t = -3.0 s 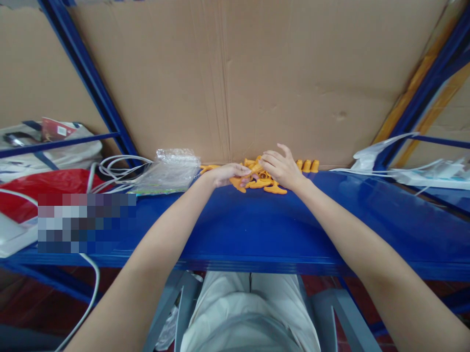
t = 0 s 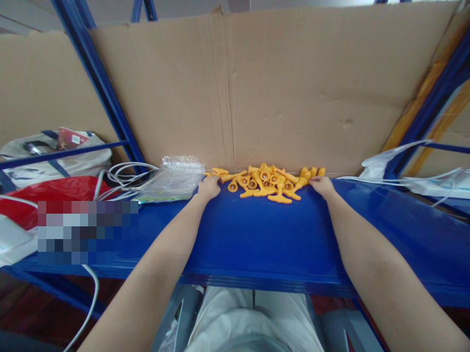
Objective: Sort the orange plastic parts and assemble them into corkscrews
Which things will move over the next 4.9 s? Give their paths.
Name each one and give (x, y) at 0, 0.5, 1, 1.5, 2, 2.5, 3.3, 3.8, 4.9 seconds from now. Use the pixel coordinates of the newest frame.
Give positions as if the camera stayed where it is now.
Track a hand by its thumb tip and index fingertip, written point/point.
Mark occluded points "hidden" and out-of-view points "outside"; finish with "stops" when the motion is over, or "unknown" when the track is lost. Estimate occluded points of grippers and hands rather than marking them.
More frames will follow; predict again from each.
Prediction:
orange T-handle screw: hidden hidden hidden hidden (237, 170) (247, 167) (231, 178) (238, 174) (248, 182)
orange corkscrew sleeve: hidden hidden hidden hidden (227, 174) (237, 172) (263, 175) stops
left hand: (215, 185)/(221, 180) (221, 184)/(223, 177) (228, 182)/(234, 176) (227, 183)/(233, 183) (231, 175)/(233, 172) (244, 172)/(248, 163) (257, 182)/(264, 179) (251, 181)/(253, 182) (257, 183)/(253, 186)
right hand: (310, 181)/(306, 180) (310, 182)/(306, 182) (310, 182)/(307, 182) (310, 182)/(307, 183) (314, 177)/(311, 178) (306, 157)/(301, 159) (257, 175)/(261, 181) (265, 181)/(271, 177) (274, 177)/(266, 175)

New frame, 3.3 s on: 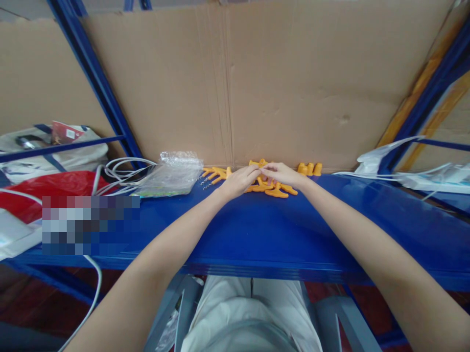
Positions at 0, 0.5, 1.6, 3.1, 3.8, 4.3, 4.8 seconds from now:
orange T-handle screw: (229, 173) (236, 170) (246, 178) (224, 162) (223, 160) (219, 166) (220, 169)
orange corkscrew sleeve: (261, 170) (262, 174) (262, 173) (323, 178) (316, 173) stops
left hand: (255, 177)/(261, 175) (249, 176)/(251, 177) (254, 178)/(251, 181) (227, 167)/(229, 168) (223, 173)/(227, 168) (217, 181)/(222, 173) (218, 180)/(223, 175)
right hand: (254, 170)/(259, 176) (263, 176)/(268, 172) (271, 172)/(263, 170) (317, 179)/(320, 179) (311, 178)/(313, 177) (307, 177)/(313, 177) (313, 175)/(317, 173)

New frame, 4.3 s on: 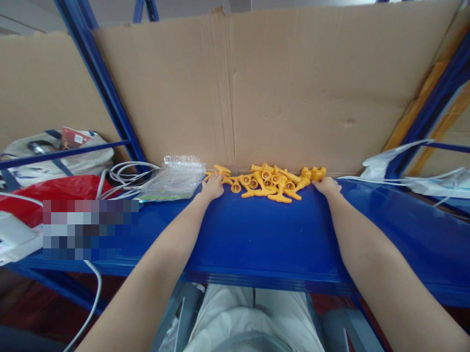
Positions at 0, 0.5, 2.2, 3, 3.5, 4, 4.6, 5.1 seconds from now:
orange T-handle screw: (293, 195) (293, 195) (293, 193) (261, 172) (242, 173) (250, 180) (248, 181) (246, 182)
orange corkscrew sleeve: (303, 183) (303, 183) (305, 183) (279, 156) (262, 179) (263, 175) (262, 177) (269, 173)
left hand: (219, 185)/(225, 177) (220, 183)/(226, 179) (226, 182)/(229, 181) (258, 177)/(261, 166) (248, 181)/(253, 181) (258, 180)/(253, 182) (253, 184)/(248, 185) (253, 183)/(246, 184)
right hand: (311, 181)/(317, 180) (317, 179)/(322, 177) (305, 173)/(307, 179) (268, 151)/(268, 149) (261, 183)/(255, 179) (263, 174)/(258, 175) (260, 185)/(258, 182) (274, 173)/(268, 171)

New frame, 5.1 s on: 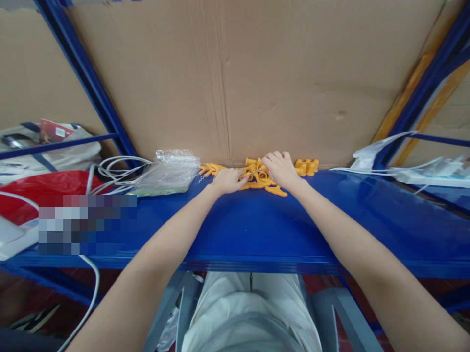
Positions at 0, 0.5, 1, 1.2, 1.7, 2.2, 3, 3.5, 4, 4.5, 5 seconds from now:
orange T-handle screw: (241, 175) (222, 166) (214, 160) (215, 158) (221, 156) (220, 165) (220, 165) (220, 165) (220, 165) hidden hidden
orange corkscrew sleeve: (263, 165) (321, 169) stops
orange T-handle screw: hidden (279, 168) (279, 168) (279, 168) (279, 168) (279, 168) (279, 168) (279, 168) (280, 168) (275, 151) (235, 161)
orange corkscrew sleeve: hidden (298, 171) (298, 171) (298, 171) (298, 171) (298, 171) (298, 170) (297, 171) (298, 172) (292, 161) (257, 168)
left hand: (247, 176)/(241, 177) (227, 169)/(226, 169) (221, 168)/(226, 168) (220, 169)/(224, 168) (220, 169)/(224, 163) (220, 179)/(222, 174) (226, 173)/(233, 169) (226, 173)/(234, 169) (226, 174)/(234, 169) (240, 169)/(253, 156) (247, 171)/(250, 168)
right hand: (269, 166)/(262, 164) (315, 169)/(316, 168) (314, 175)/(313, 176) (317, 177)/(314, 175) (313, 178)/(311, 174) (313, 177)/(311, 176) (301, 175)/(295, 166) (299, 175)/(291, 165) (298, 175)/(294, 169) (288, 163)/(284, 158) (255, 171)/(251, 167)

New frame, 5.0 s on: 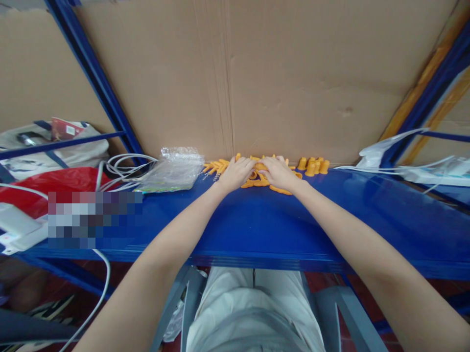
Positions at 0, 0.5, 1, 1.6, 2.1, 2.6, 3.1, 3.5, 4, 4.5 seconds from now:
orange T-handle screw: (239, 159) (244, 168) (231, 165) (221, 159) (230, 158) (228, 155) (223, 161) (224, 163) (224, 163) hidden
orange corkscrew sleeve: (261, 166) (263, 164) (308, 157) (317, 167) (310, 168) (304, 168) (301, 166) (300, 166) hidden hidden
left hand: (251, 169)/(254, 166) (254, 169)/(254, 171) (235, 165)/(234, 169) (226, 164)/(231, 160) (229, 166)/(235, 163) (230, 165)/(232, 162) (224, 177)/(227, 169) (225, 170)/(222, 157) (223, 171)/(229, 172) (230, 170)/(232, 173)
right hand: (259, 169)/(255, 165) (264, 165)/(257, 165) (307, 159)/(304, 154) (314, 167)/(315, 167) unknown

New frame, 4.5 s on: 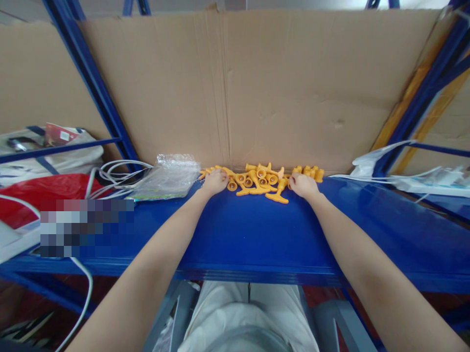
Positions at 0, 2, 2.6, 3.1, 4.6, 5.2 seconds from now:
orange T-handle screw: hidden (218, 148) (228, 162) (231, 170) (239, 177) (237, 179)
orange corkscrew sleeve: (232, 185) (241, 155) (252, 170) (254, 174) (261, 170) (276, 165)
left hand: (227, 178)/(228, 180) (246, 166)/(250, 152) (249, 178)/(253, 166) (240, 174)/(239, 171) (247, 178)/(242, 178) (247, 177)/(236, 183)
right hand: (292, 178)/(290, 181) (277, 155)/(273, 159) (250, 171)/(250, 171) (254, 176)/(256, 172) (266, 170)/(257, 166) (282, 165)/(274, 159)

